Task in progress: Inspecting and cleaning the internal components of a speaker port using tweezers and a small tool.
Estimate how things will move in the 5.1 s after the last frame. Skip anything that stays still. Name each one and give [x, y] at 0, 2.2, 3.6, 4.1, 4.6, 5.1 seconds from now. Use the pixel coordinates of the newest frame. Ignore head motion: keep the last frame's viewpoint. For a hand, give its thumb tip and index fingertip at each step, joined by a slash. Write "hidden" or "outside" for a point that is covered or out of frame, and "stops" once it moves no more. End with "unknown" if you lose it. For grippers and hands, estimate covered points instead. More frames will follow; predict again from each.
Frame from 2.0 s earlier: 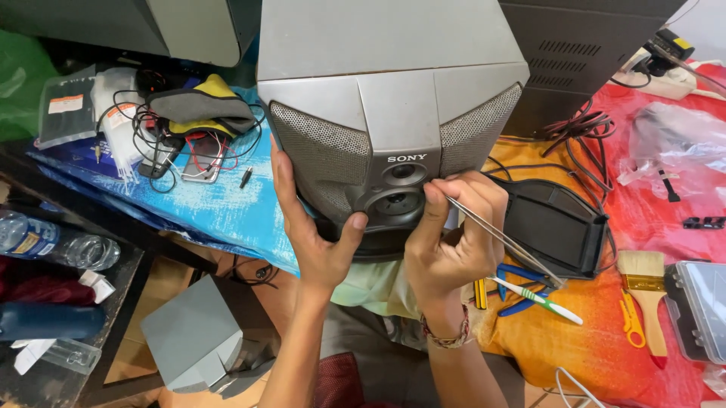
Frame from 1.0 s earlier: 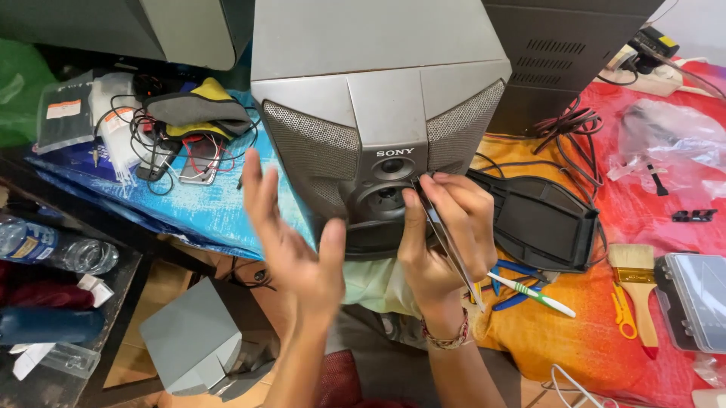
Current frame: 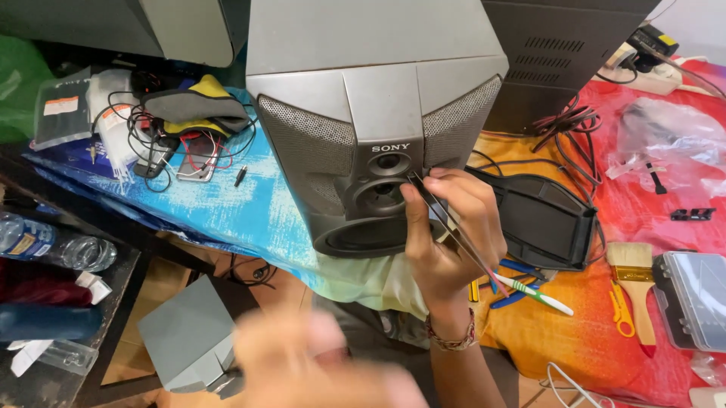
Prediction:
metal tweezers: [458, 235] [445, 229] [448, 223] [439, 227] stops
left hand: [346, 293]/[331, 308] [202, 96]/[154, 34] unknown
right hand: [410, 182]/[429, 186] [404, 174]/[417, 181] [411, 193]/[427, 185] [409, 180]/[418, 177] [407, 184]/[410, 190] [413, 190]/[411, 183]

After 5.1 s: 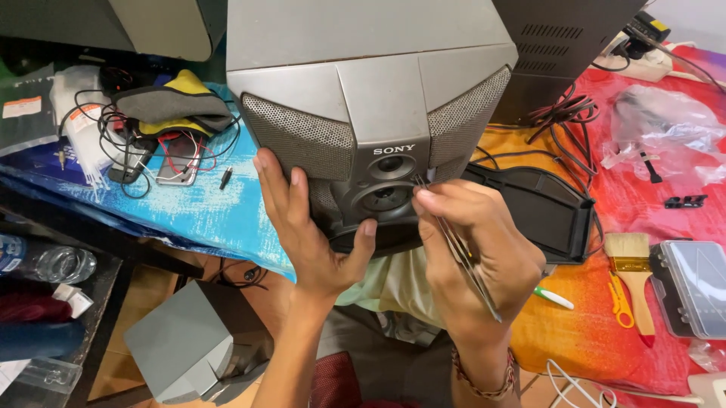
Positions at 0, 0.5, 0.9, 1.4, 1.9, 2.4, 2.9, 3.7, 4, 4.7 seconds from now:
metal tweezers: [457, 249] [454, 248] [455, 245] [466, 242] [472, 241] [502, 240] [553, 244] [564, 259] [581, 277] [559, 294]
left hand: [370, 219]/[297, 174] [369, 219]/[298, 174] [368, 219]/[296, 174] [370, 221]/[297, 175] [371, 222]/[299, 176] [370, 221]/[298, 176] [457, 246]/[442, 233] [478, 268]/[462, 247] [462, 261]/[445, 225] [421, 253]/[410, 221]
right hand: [427, 205]/[427, 199] [422, 189]/[431, 195] [427, 187]/[430, 191] [428, 184]/[430, 188] [430, 191]/[433, 193] [449, 202]/[446, 201] [495, 251]/[486, 245] [518, 270]/[503, 258] [533, 290]/[517, 262] [483, 283]/[497, 254]

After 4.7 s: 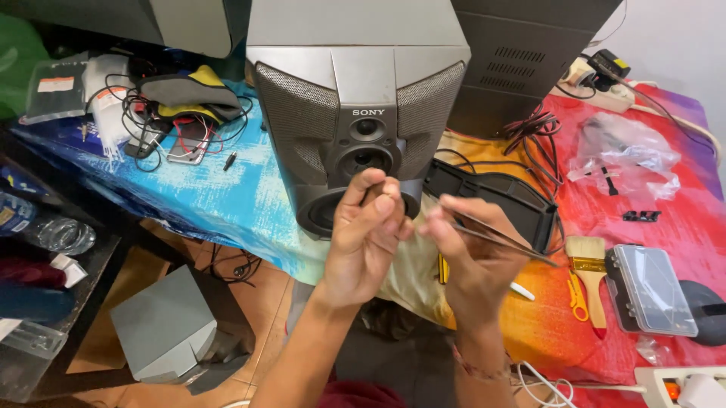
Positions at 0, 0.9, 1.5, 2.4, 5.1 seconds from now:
metal tweezers: [490, 231] [408, 195] [459, 261] [483, 285] [370, 193]
left hand: [387, 200]/[381, 176] [362, 209]/[355, 185] [377, 207]/[368, 184] [424, 274]/[423, 266] [304, 167]/[293, 168]
right hand: [432, 221]/[446, 202] [389, 148]/[392, 151] [418, 224]/[431, 223] [457, 271]/[457, 268] [356, 165]/[359, 169]

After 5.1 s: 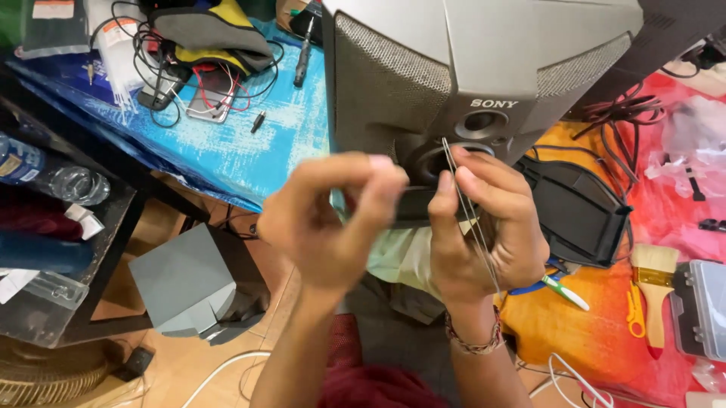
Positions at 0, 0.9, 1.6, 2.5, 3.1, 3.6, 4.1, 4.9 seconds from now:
metal tweezers: [471, 215] [462, 223] [451, 225] [454, 224] [459, 223] [455, 223] stops
left hand: [393, 178]/[379, 179] [357, 159]/[325, 110] [356, 160]/[323, 109] [362, 165]/[321, 132] [502, 323]/[483, 276] [492, 320]/[456, 262] [437, 326]/[411, 221] [374, 174]/[370, 163]
right hand: [453, 173]/[460, 181] [438, 169]/[458, 185] [434, 160]/[445, 190] [430, 151]/[438, 179] [432, 156]/[457, 168] [430, 164]/[449, 198] [431, 161]/[449, 197] [441, 159]/[454, 201]

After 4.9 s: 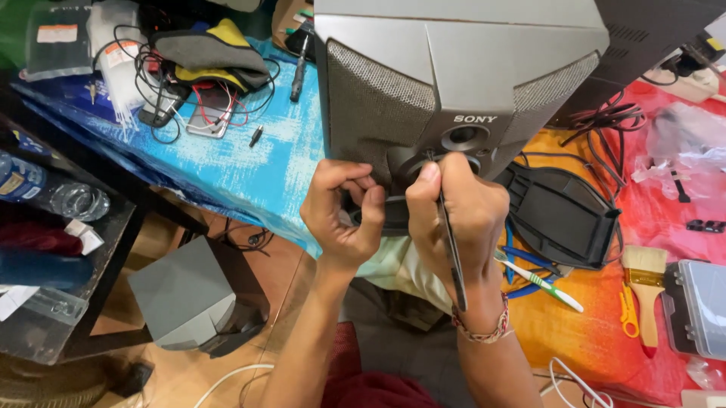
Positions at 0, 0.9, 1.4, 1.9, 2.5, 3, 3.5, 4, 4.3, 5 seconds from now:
metal tweezers: [448, 232] [452, 231] [452, 234] [441, 234] [461, 244] [450, 237] [437, 234] [463, 231] [461, 230] [461, 225]
left hand: [373, 184]/[368, 174] [384, 183]/[371, 169] [384, 186]/[370, 170] [385, 184]/[371, 168] [383, 184]/[372, 168] [471, 289]/[429, 311] [465, 291]/[438, 341] [447, 262]/[421, 292] [430, 241]/[407, 273] [513, 343]/[508, 310]
right hand: [435, 169]/[449, 208] [433, 172]/[440, 210] [434, 171]/[443, 212] [427, 167]/[430, 187] [446, 176]/[435, 205] [427, 186]/[453, 220] [430, 212]/[450, 205] [438, 199]/[457, 196] [436, 188]/[448, 189] [440, 181]/[449, 184]

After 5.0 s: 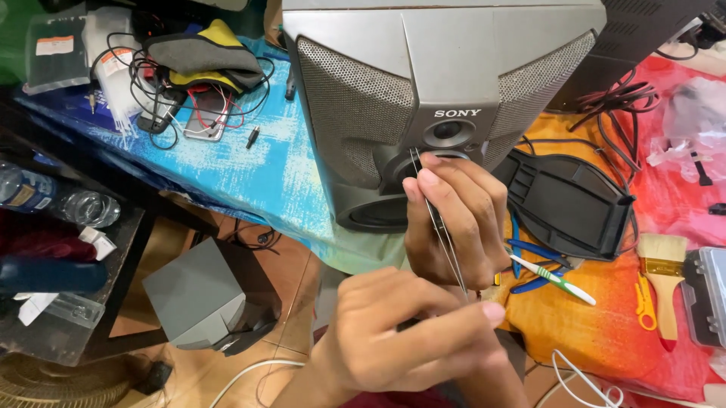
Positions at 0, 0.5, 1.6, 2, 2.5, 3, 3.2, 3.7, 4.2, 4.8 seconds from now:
metal tweezers: [439, 223] [438, 223] [437, 222] [432, 222] [425, 221] [427, 222] [421, 225] [419, 232] [410, 233] [416, 234]
left hand: [496, 346]/[490, 312] [485, 317]/[488, 296] [480, 319]/[481, 296] [472, 314]/[466, 300] [457, 313]/[446, 302] [455, 318]/[459, 296] [440, 330]/[452, 296] [430, 341]/[405, 189] [416, 337]/[403, 191] [426, 338]/[405, 187]
right hand: [416, 177]/[425, 180] [411, 181]/[423, 184] [412, 184]/[423, 184] [404, 180]/[422, 187] [407, 178]/[416, 186] [405, 175]/[421, 185] [405, 173]/[418, 183] [451, 183]/[447, 181] [420, 177]/[416, 226] [421, 170]/[430, 222]

